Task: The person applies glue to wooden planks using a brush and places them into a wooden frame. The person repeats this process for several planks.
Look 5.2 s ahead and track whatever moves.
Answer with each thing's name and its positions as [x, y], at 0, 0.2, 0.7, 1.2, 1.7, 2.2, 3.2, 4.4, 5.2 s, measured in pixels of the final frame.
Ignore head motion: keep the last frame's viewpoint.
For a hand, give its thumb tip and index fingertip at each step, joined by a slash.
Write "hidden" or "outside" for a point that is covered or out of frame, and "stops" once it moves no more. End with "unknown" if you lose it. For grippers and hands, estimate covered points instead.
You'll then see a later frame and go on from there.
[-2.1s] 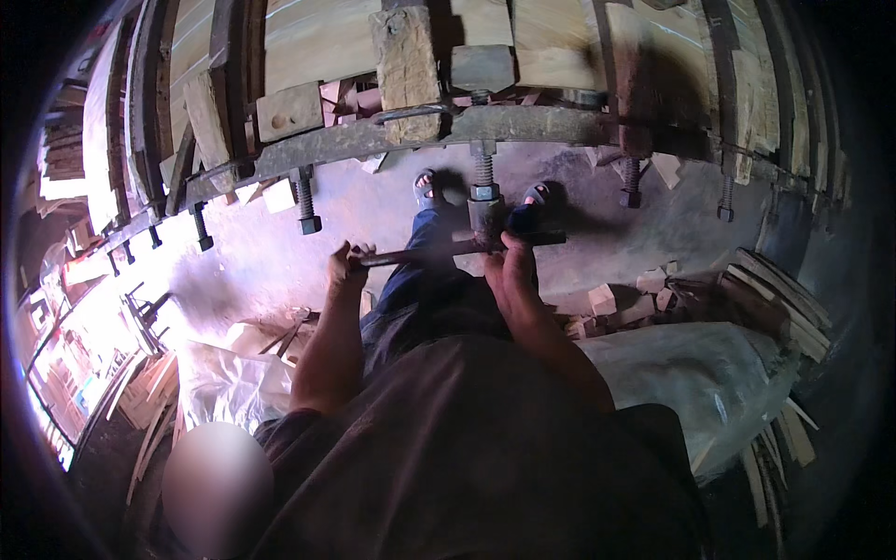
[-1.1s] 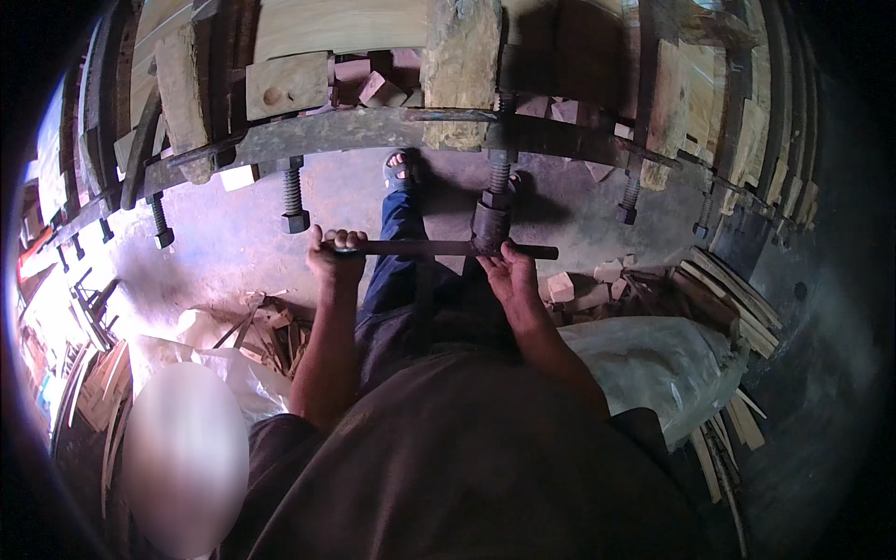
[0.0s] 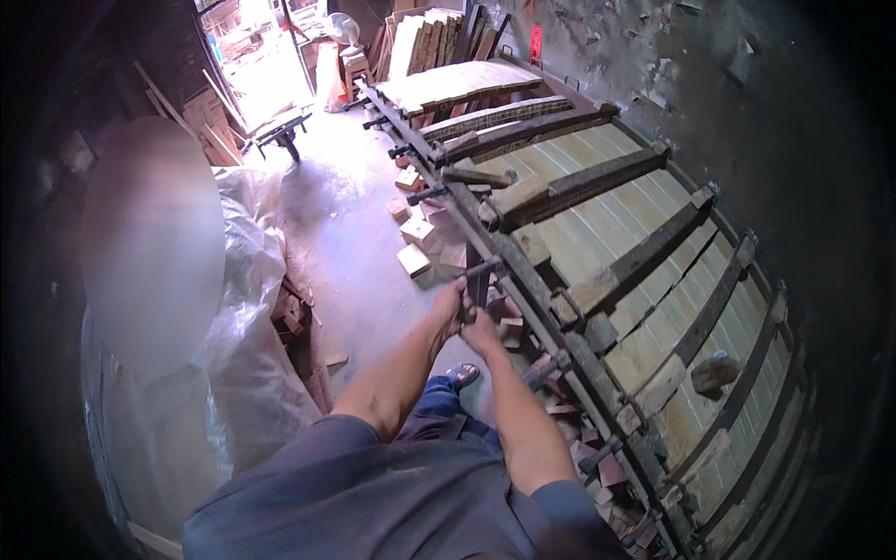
metal T-handle socket wrench: [476, 287] [484, 296] [502, 374] [458, 353] [420, 289] [415, 291] [425, 270] [374, 202] [388, 206]
threaded steel clamp bolt: [483, 267] [483, 267] [483, 267] [483, 267] [483, 267] [484, 299] [482, 274] stops
left hand: [462, 278]/[463, 293] [475, 280]/[476, 293] [497, 321]/[490, 338] [451, 283]/[447, 290] [378, 219]/[371, 230] [387, 243]/[391, 249] [396, 204]/[395, 208] [353, 156]/[351, 160] [364, 160]/[362, 163]
right hand: [461, 325]/[468, 317] [471, 330]/[475, 316] [522, 383]/[527, 370] [486, 389]/[480, 392] [453, 305]/[458, 313] [440, 289]/[457, 311] [445, 303]/[461, 308] [391, 215]/[397, 225] [411, 240]/[426, 241]

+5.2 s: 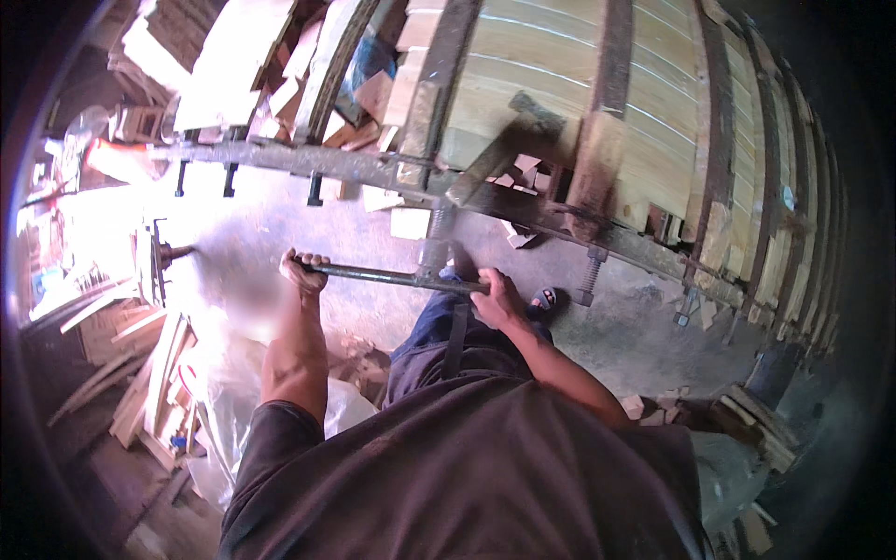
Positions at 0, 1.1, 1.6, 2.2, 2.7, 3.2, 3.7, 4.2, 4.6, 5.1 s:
metal T-handle socket wrench: [399, 279] [371, 298] [513, 324] [518, 330] [525, 332] [542, 332] [529, 325] [531, 324] [546, 332] [516, 352]
threaded steel clamp bolt: [589, 276] [589, 276] [585, 273] [570, 273] [597, 271] [607, 277] [597, 277] [592, 273] [606, 277] [584, 272]
left hand: [292, 249]/[298, 259] [278, 281]/[280, 283] [444, 291]/[434, 308] [430, 294]/[443, 298] [428, 295]/[443, 324] [429, 295]/[441, 317] [417, 284]/[433, 300] [416, 292]/[433, 306] [440, 312]/[445, 332] [443, 316]/[448, 330]
right hand: [476, 293]/[484, 272] [443, 291]/[434, 289] [572, 330]/[565, 321] [577, 336]/[572, 334] [573, 324]/[563, 316] [493, 331]/[486, 320] [497, 328]/[485, 314] [496, 329]/[484, 318] [506, 343]/[489, 330] [517, 358]/[512, 352]

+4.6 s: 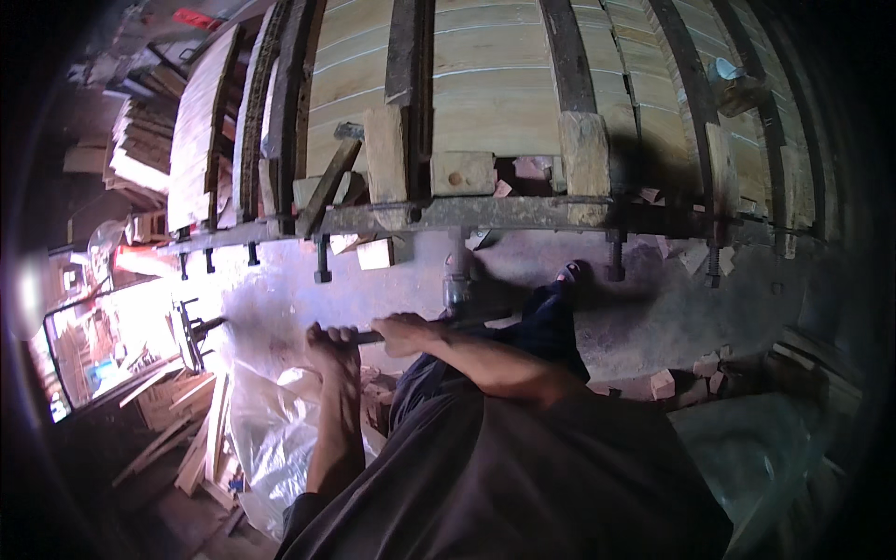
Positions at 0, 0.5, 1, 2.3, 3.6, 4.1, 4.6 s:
metal T-handle socket wrench: [437, 325] [421, 348] [563, 326] [571, 312] [544, 328] [517, 332] [333, 317]
left hand: [315, 323]/[320, 338] [337, 327]/[340, 338] [465, 314]/[472, 328] [450, 301]/[465, 310] [476, 312]/[481, 312] [463, 313]/[464, 308] [314, 394]/[314, 386]
right hand: [393, 343]/[381, 333] [429, 356]/[431, 352] [561, 339]/[555, 331] [550, 320]/[540, 312] [561, 322]/[549, 309] [550, 327]/[543, 312] [380, 311]/[365, 296]

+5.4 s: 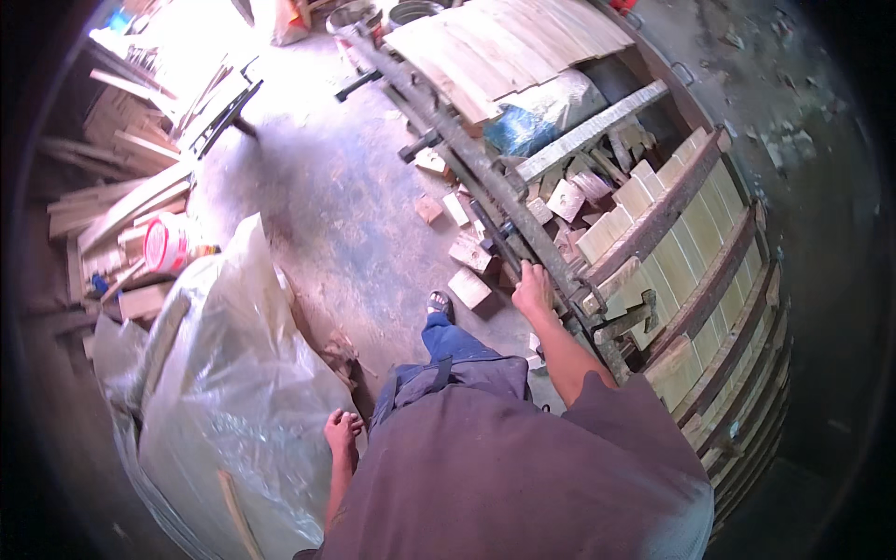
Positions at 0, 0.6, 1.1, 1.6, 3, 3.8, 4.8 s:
metal T-handle socket wrench: [507, 252] [533, 287] stops
wooden-handled hatchet hammer: [626, 321] [626, 321] [626, 321] [635, 318] [744, 318] [761, 272] [724, 199]
left hand: [350, 415]/[345, 409] [328, 274]/[331, 269] [409, 266]/[415, 255] [604, 350]/[616, 339] [718, 323]/[726, 296] [694, 318]/[700, 293] [698, 319]/[703, 294]
right hand: [521, 286]/[525, 264] [513, 361]/[525, 350] [441, 436]/[446, 435] [522, 474]/[525, 472] [725, 342]/[733, 340] [746, 285]/[755, 284] [714, 222]/[713, 218]

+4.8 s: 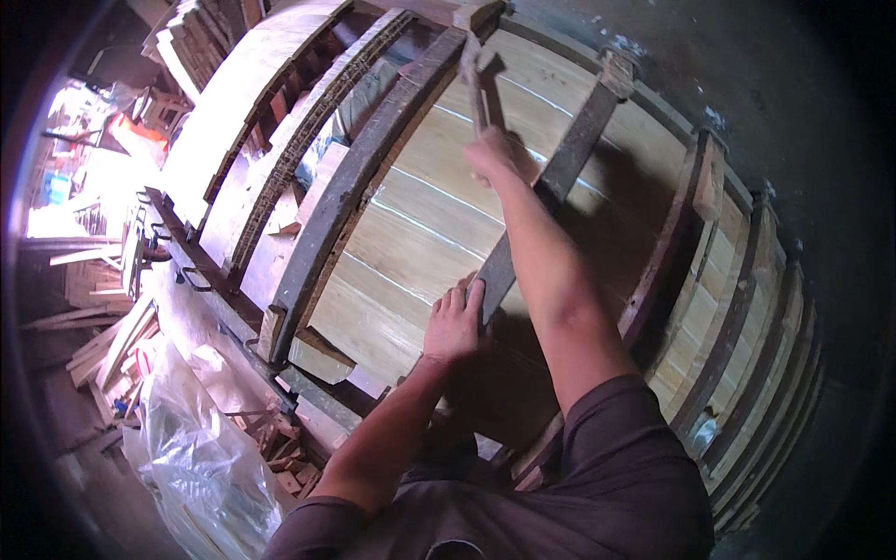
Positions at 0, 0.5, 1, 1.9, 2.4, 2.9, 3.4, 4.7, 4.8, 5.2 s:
metal T-handle socket wrench: [243, 370] [243, 370] [243, 370] [243, 370] [256, 357] [242, 368] [228, 435] [243, 427] [240, 426] [247, 424]
wooden-handled hatchet hammer: [477, 95] [401, 174] [662, 399] [502, 438] [424, 444] stops
left hand: [483, 324]/[473, 281] [485, 323]/[473, 292] [389, 336]/[383, 300] [241, 368]/[227, 366] [229, 322]/[221, 316] [232, 331]/[234, 338] [217, 412]/[218, 421] [196, 373]/[199, 390] [197, 374]/[198, 391] [200, 373]/[204, 387]
right hand: [467, 147]/[474, 138] [416, 244]/[422, 246] [616, 427]/[628, 430] [511, 449]/[508, 451] [369, 473]/[369, 473] [286, 439]/[287, 439] [285, 448]/[279, 438] [269, 438]/[272, 437] [246, 426]/[248, 418] [238, 412]/[240, 401]

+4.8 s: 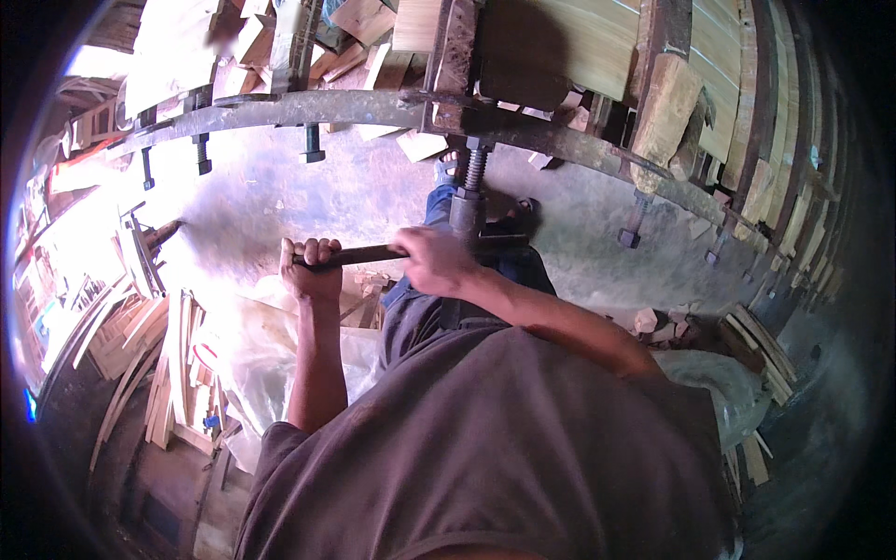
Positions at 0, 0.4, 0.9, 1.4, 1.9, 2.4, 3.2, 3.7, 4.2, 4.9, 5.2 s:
metal T-handle socket wrench: [413, 249] [416, 246] [407, 247] [427, 258] [418, 248] [414, 261] [549, 271] [554, 276] [568, 294] [591, 295] [595, 281]
threaded steel clamp bolt: [634, 223] [634, 223] [634, 223] [634, 223] [634, 223] [634, 223] [640, 220] [604, 204] [639, 218] [670, 232] [680, 243]
threaded steel clamp bolt: [475, 169] [478, 169] [474, 166] [487, 174] [473, 164] [479, 173] [491, 178] stops
left hand: [284, 237]/[298, 260] [288, 236]/[304, 250] [273, 251]/[292, 263] [296, 262]/[310, 282] [277, 251]/[295, 266] [298, 259]/[302, 276] [469, 242]/[477, 261] [458, 248]/[460, 255] [528, 307]/[520, 304] [535, 271]/[542, 307] [510, 271]/[526, 296]
right hand: [404, 261]/[402, 247] [374, 255]/[368, 240] [368, 256]/[358, 252] [387, 276]/[376, 270] [370, 256]/[357, 248] [431, 261]/[413, 249] [572, 281]/[564, 267] [570, 272]/[569, 270] [574, 278]/[570, 274] [545, 302]/[537, 293] [548, 298]/[538, 284]

